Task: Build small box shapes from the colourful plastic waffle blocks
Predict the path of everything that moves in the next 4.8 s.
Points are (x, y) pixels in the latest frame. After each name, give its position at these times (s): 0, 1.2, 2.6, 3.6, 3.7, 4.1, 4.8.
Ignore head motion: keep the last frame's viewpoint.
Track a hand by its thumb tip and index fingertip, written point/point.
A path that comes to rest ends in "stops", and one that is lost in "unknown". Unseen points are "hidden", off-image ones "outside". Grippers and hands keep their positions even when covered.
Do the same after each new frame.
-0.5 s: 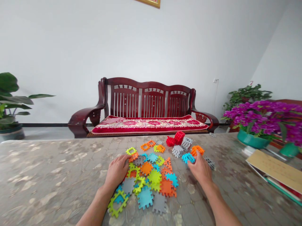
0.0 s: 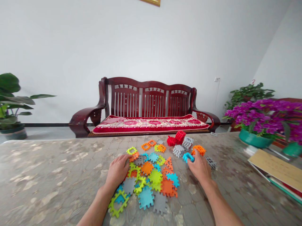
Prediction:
right hand: (190, 158)/(194, 151) (188, 160)/(192, 152) (186, 157)/(187, 149) (155, 162)/(150, 154) (151, 162)/(147, 154) (151, 164)/(147, 162) (154, 159)/(149, 156)

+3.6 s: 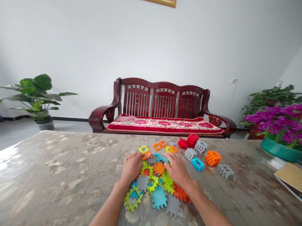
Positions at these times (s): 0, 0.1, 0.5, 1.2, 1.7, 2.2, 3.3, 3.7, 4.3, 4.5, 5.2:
blue open-frame waffle block: hidden (172, 149) hidden hidden hidden hidden (192, 172) (202, 160) (198, 160) stops
orange lattice waffle block: (146, 155) (146, 155) (146, 155) (143, 153) (138, 153) (139, 154) stops
left hand: (140, 160)/(144, 156) (140, 160)/(144, 156) (140, 161)/(144, 158) (138, 155)/(140, 156) (135, 155)/(136, 151) stops
right hand: (167, 163)/(162, 154) (163, 162)/(159, 154) (163, 164)/(158, 162) (165, 160)/(160, 157) (160, 155)/(157, 155) (173, 149)/(168, 145) (196, 177)/(192, 170) (205, 165)/(204, 159) (199, 165)/(201, 158) stops

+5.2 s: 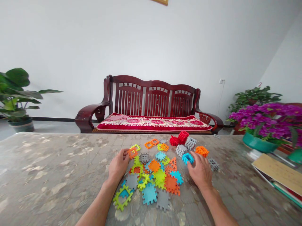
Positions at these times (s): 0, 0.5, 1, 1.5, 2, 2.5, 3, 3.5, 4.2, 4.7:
blue lattice waffle block: hidden hidden hidden hidden (159, 171) (157, 171) (170, 164) (172, 166) (190, 154) (188, 157)
solid orange waffle block: (154, 166) (154, 166) (152, 166) (151, 166) (143, 170) stops
right hand: (189, 161)/(190, 153) (162, 166)/(159, 164) (162, 168)/(159, 164) (161, 169)/(157, 164) (162, 163)/(157, 162) (164, 176)/(158, 168) (178, 169)/(170, 161) (171, 170)/(174, 162) (193, 158)/(193, 150) (191, 159)/(190, 152)

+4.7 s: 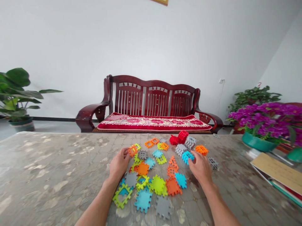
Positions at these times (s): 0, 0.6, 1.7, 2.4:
solid orange waffle block: (143, 169) (143, 169) (140, 157) (139, 156)
solid green waffle block: (158, 185) (158, 185) (156, 162) (152, 161)
solid light blue waffle block: (143, 200) (143, 200) hidden (132, 173)
solid grey waffle block: (163, 207) (163, 207) (156, 173) (154, 173)
green open-frame waffle block: (122, 195) (122, 195) (118, 190) hidden
solid red-orange waffle block: (173, 186) (168, 187) (167, 164) (162, 163)
solid blue waffle block: (181, 180) hidden (172, 171) (169, 170)
left hand: (128, 154)/(130, 150) (127, 153)/(126, 148) (156, 180)/(155, 163) (131, 176)/(131, 162)
right hand: (191, 158)/(190, 152) (165, 178)/(164, 164) (176, 163)/(172, 158) (169, 172)/(166, 163)

